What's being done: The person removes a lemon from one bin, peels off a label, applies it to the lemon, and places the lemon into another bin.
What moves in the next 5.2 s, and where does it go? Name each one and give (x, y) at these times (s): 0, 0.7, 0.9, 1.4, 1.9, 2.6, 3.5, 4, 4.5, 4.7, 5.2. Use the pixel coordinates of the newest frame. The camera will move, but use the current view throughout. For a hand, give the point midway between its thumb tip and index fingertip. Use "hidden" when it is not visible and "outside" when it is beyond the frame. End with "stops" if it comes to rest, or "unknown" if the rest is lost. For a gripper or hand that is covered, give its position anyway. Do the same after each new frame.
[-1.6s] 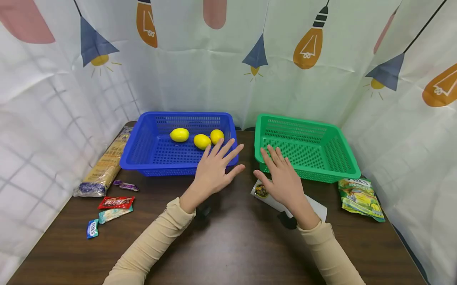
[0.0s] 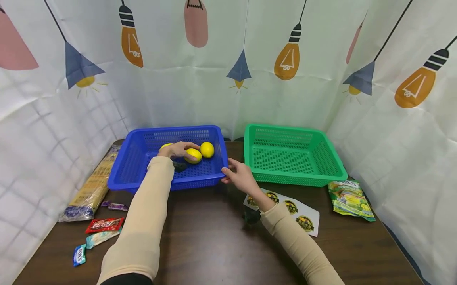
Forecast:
yellow lemon: (193, 156) (198, 145) (202, 139) (226, 159) (240, 198) (240, 205) stops
black and gold label: (252, 200) (252, 200) (252, 200) (252, 200) (252, 200) (254, 201) (241, 197) (240, 203) stops
left hand: (190, 153) (196, 144) (199, 137) (224, 157) (240, 198) (239, 205) (237, 209) (237, 209) (233, 201) (232, 204) (232, 205)
right hand: (217, 163) (219, 164) (219, 163) (237, 175) (246, 194) (248, 202) (236, 193) (235, 200) stops

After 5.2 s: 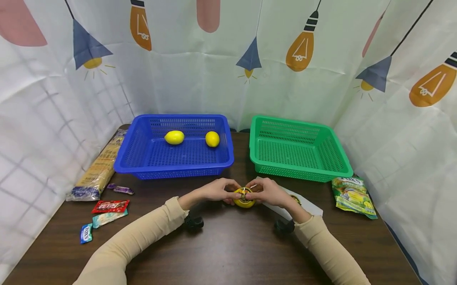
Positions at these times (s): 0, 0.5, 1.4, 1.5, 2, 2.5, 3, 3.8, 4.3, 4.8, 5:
yellow lemon: (244, 198) (243, 199) (244, 199) (244, 200) (244, 200) (243, 197) (243, 198) (264, 169) (269, 121) (264, 128) (263, 133)
black and gold label: (244, 196) (244, 197) (245, 198) (245, 198) (245, 198) (244, 194) (244, 196) (269, 166) (273, 118) (268, 124) (266, 129)
left hand: (235, 196) (236, 197) (237, 201) (237, 202) (236, 204) (236, 198) (227, 176) (241, 170) (250, 161) (250, 168) (250, 170)
right hand: (238, 195) (238, 196) (234, 194) (235, 194) (235, 192) (235, 194) (233, 200) (256, 170) (261, 121) (258, 126) (257, 132)

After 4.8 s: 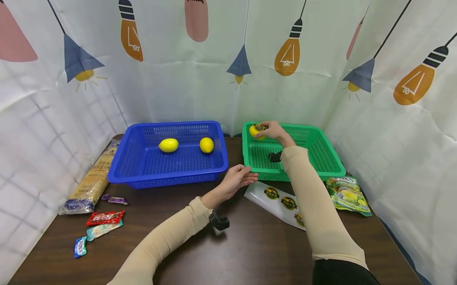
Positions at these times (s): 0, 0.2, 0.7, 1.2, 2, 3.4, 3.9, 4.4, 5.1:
yellow lemon: (257, 131) (256, 136) (256, 143) stops
black and gold label: (260, 127) (259, 132) (257, 139) stops
left hand: (244, 171) (244, 173) (245, 174) (244, 175) (230, 193) (207, 143) (197, 129) (200, 141) (203, 140)
right hand: (251, 130) (250, 136) (248, 143) (248, 141) (235, 163) (220, 161) (214, 161) stops

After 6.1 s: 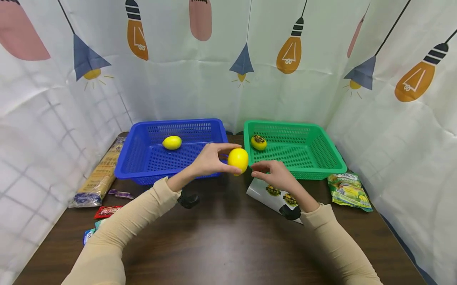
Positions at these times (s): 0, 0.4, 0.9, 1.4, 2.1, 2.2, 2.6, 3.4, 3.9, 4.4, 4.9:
yellow lemon: (238, 161) (244, 193) (248, 201) (250, 202) stops
black and gold label: (273, 190) (273, 190) (272, 190) (272, 194) (271, 195) (271, 194) (263, 189) (253, 204) stops
left hand: (234, 159) (241, 195) (246, 203) (247, 204) (247, 207) (247, 207) (246, 206) (244, 210) (246, 201) stops
right hand: (244, 172) (256, 183) (261, 188) (264, 192) (264, 194) (264, 193) (257, 188) (244, 199) (244, 199) (245, 202) (245, 203)

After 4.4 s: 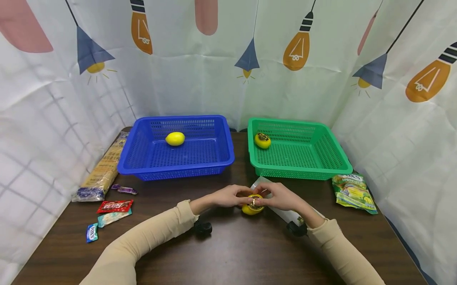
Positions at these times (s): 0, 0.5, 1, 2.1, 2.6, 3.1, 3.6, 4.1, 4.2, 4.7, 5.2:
yellow lemon: (252, 205) (252, 204) (252, 204) (252, 203) (253, 202) (253, 203) (252, 204) (252, 205) (252, 205) (255, 191) (269, 140)
black and gold label: (255, 203) (255, 201) (255, 201) (254, 201) (254, 202) (254, 202) (254, 203) (254, 203) (254, 203) (259, 188) (275, 138)
right hand: (247, 202) (248, 202) (248, 201) (244, 199) (246, 198) (248, 197) (245, 198) (242, 209) (242, 210) (247, 194) (262, 141)

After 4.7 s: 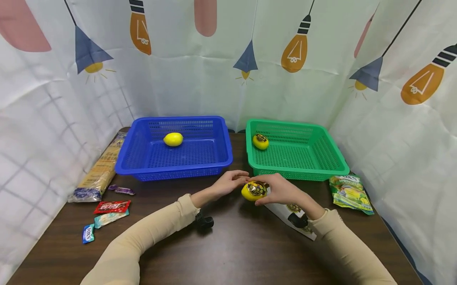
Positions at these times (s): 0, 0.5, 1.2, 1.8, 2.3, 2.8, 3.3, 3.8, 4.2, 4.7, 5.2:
yellow lemon: (253, 191) (268, 140) (277, 136) (275, 143) stops
black and gold label: (257, 188) (273, 138) (279, 132) (275, 140) stops
left hand: (241, 178) (245, 167) (251, 166) (251, 166) (250, 170) (239, 180) (228, 193) (218, 196) (211, 177) (179, 122) (168, 133)
right hand: (245, 194) (261, 142) (272, 136) (270, 143) (269, 131) (246, 162) (238, 192) (231, 181) (224, 163) (219, 159) (219, 160)

